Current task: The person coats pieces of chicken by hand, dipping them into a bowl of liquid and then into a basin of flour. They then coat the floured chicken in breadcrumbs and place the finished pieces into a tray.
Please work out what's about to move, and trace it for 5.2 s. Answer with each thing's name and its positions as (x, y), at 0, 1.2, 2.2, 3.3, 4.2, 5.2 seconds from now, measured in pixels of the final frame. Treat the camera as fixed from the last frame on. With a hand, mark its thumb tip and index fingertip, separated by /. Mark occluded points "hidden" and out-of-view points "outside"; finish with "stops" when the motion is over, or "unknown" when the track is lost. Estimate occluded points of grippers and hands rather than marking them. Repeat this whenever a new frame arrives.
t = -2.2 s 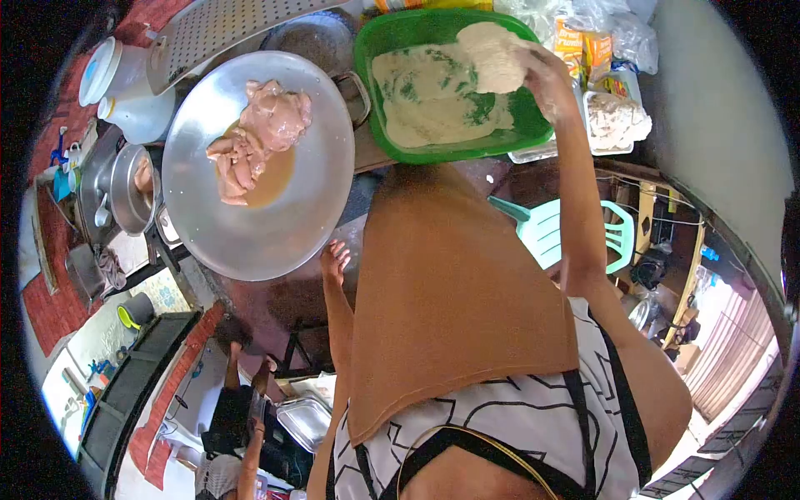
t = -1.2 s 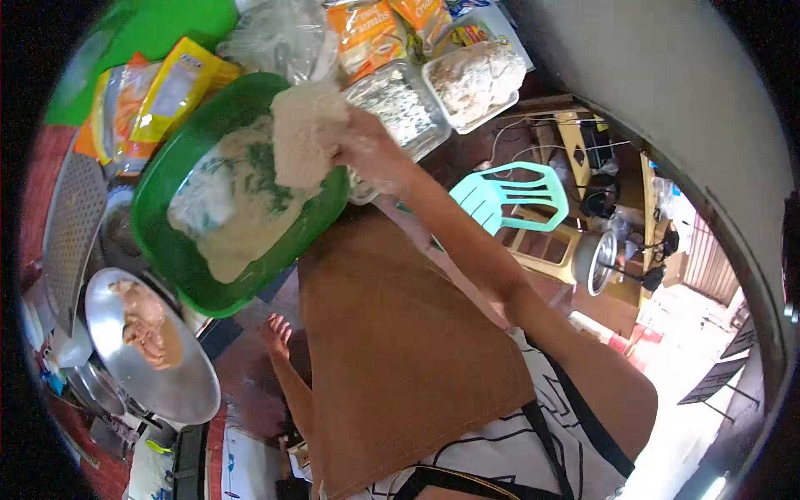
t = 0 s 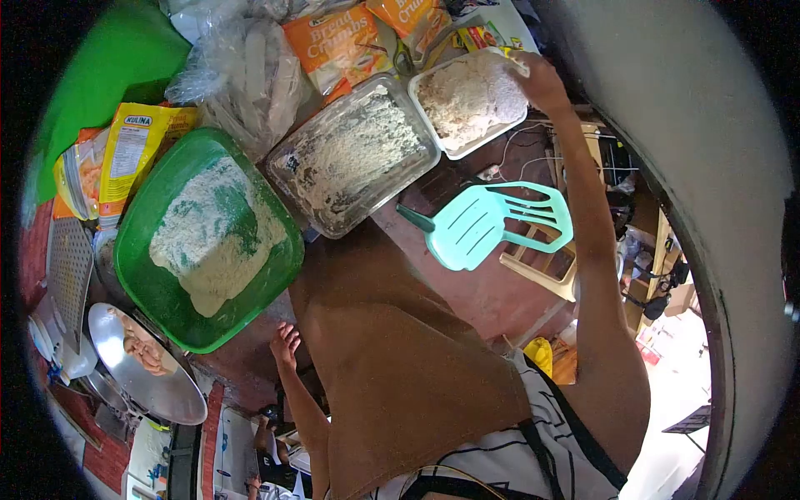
large flour-coated chicken fillet: (490, 87) (477, 93) (469, 98) stops
narrow strip of chicken: hidden hidden hidden hidden (140, 381) (149, 367)
left hand: (278, 327)/(285, 322) (282, 326)/(288, 321) (288, 342)/(292, 335) (180, 468)/(172, 457) (148, 387)/(144, 386) (141, 373)/(146, 367)
right hand: (509, 70)/(516, 55) (481, 77)/(482, 61) (461, 74)/(454, 66) (170, 261)/(175, 253) (190, 263)/(207, 264) (184, 248)/(193, 245)

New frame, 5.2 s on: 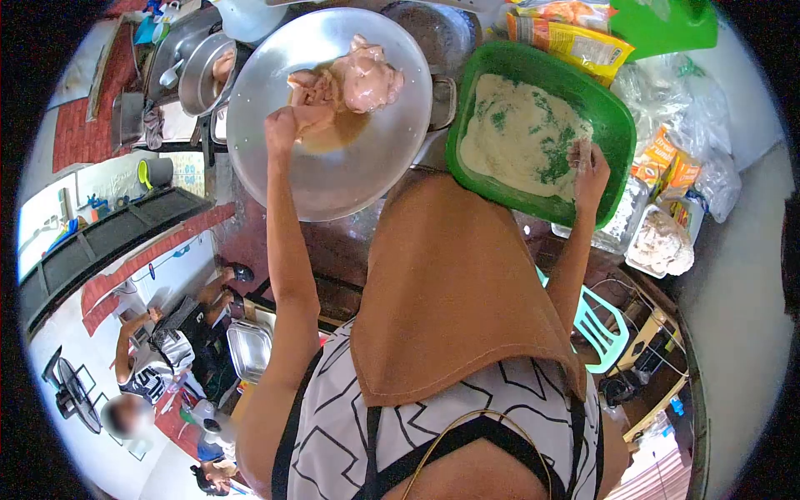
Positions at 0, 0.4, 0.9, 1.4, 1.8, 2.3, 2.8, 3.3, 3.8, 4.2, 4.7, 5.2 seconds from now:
narrow strip of chicken: (310, 116) (298, 132) (287, 146) (291, 135) (275, 108) (269, 133) (265, 155) (268, 145) (263, 140) (283, 112) (350, 96) (657, 204)
left hand: (295, 108)/(302, 111) (298, 129)/(302, 133) (305, 145)/(291, 155) (306, 127)/(309, 129) (284, 111)/(288, 98) (280, 134)/(276, 127) (254, 157)/(254, 146) (256, 152)/(258, 138) (253, 140)/(253, 128) (283, 114)/(282, 103) (322, 83)/(333, 66) (673, 182)/(668, 165)
right hand: (586, 142)/(575, 144) (581, 144)/(570, 147) (579, 143)/(567, 149) (577, 137)/(567, 142) (579, 132)/(571, 137) (573, 128)/(565, 130) (570, 125)/(561, 126) (566, 127)/(558, 127) (538, 128)/(530, 131) (558, 153)/(549, 156) (647, 229)/(637, 222) (670, 274)/(662, 269)

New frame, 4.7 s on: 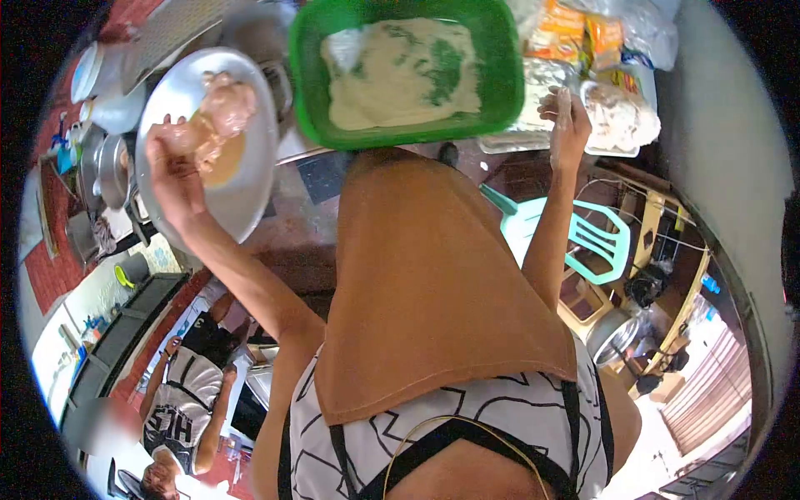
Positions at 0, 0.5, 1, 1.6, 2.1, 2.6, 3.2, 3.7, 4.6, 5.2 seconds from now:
narrow strip of chicken: (182, 136) (529, 45) (604, 103) (544, 124) (566, 119) (578, 123) (544, 114) (536, 110) (514, 102) (523, 102)
left hand: (153, 143)/(161, 123) outside (608, 88)/(608, 89) (550, 123)/(550, 120) (571, 118)/(570, 114) (580, 115)/(579, 113) (534, 107)/(528, 105) (521, 100)/(516, 95) (497, 88)/(493, 83) (529, 121)/(530, 107)
right hand: (565, 93)/(551, 93) (634, 141)/(623, 140) (635, 175)/(624, 173) (633, 195)/(622, 193) (629, 193)/(618, 191) (629, 196)/(617, 194) stops

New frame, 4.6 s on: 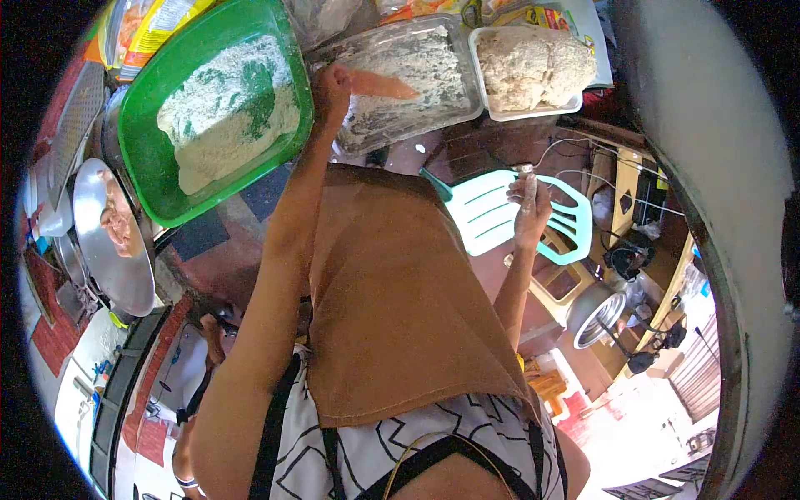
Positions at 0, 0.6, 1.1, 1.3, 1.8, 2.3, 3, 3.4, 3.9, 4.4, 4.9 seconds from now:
narrow strip of chicken: (378, 85) (378, 85) (379, 86) (381, 85) (379, 86) (375, 86) (367, 82) (359, 80) (366, 87) (433, 66) (400, 73)
left hand: (349, 77)/(345, 73) (392, 106)/(388, 88) (376, 100)/(375, 82) (389, 102)/(389, 85) (394, 103)/(392, 88) (406, 94)/(391, 91) (404, 90)/(393, 81) (398, 91)/(389, 85) (415, 91)/(406, 87) (442, 63)/(433, 60) (388, 57)/(382, 58)
right hand: (534, 179)/(521, 178) (533, 178)/(520, 176) (535, 178)/(522, 177) (536, 179)/(523, 177) (532, 183)/(519, 181) (531, 183)/(518, 181) (533, 184)/(519, 181) (529, 181)/(515, 178) (531, 182)/(516, 180) (543, 198)/(527, 194) (536, 185)/(522, 183)

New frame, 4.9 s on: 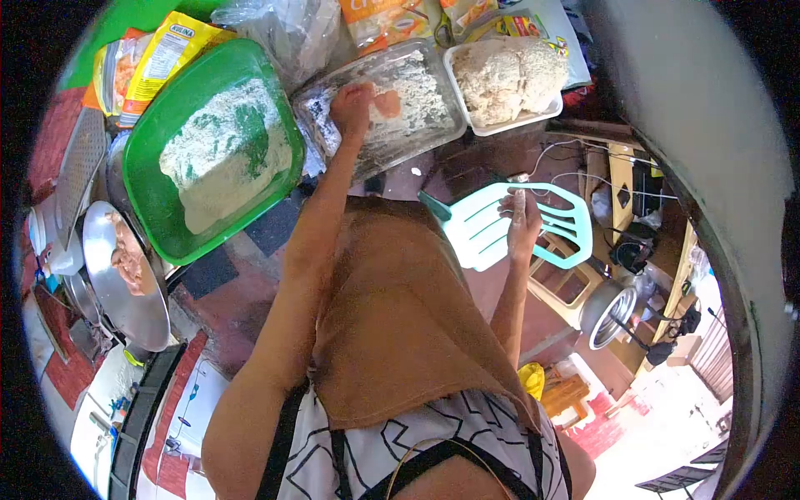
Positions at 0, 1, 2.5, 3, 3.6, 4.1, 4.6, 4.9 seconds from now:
narrow strip of chicken: (382, 102) (337, 108) (424, 89) (409, 109) (369, 121) (367, 94) (427, 93) (401, 81)
left hand: (369, 88)/(364, 89) (333, 100)/(326, 97) (434, 87)/(431, 89) (407, 105)/(408, 107) (352, 121)/(347, 123) (371, 80)/(365, 76) (435, 92)/(433, 85) (405, 57)/(396, 54)
right hand: (522, 192)/(510, 193) (519, 198)/(507, 197) (530, 212)/(518, 209) (525, 208)/(513, 207) (517, 201)/(505, 200) (521, 208)/(510, 206) (530, 226)/(518, 224) (528, 221)/(515, 219)

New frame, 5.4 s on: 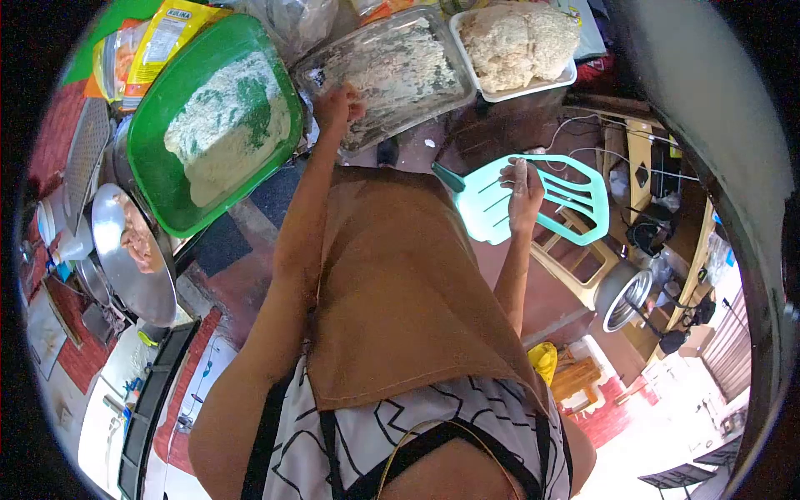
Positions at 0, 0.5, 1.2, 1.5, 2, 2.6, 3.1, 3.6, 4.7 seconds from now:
narrow strip of chicken: (354, 96) (350, 103) (349, 100) (349, 100) (349, 100) (349, 108) (347, 111) (341, 106) (356, 95)
left hand: (351, 88)/(355, 94) (344, 123)/(336, 108) (343, 146)/(341, 145) (320, 175)/(320, 167) (275, 223)/(280, 219) (294, 269)/(301, 266) stops
right hand: (523, 163)/(510, 163) (513, 155)/(501, 155) (428, 89)/(436, 80) (390, 77)/(399, 54) (371, 92)/(379, 66) (362, 128)/(354, 116) (356, 130)/(355, 112) (348, 127)/(344, 116) (356, 91)/(356, 84)

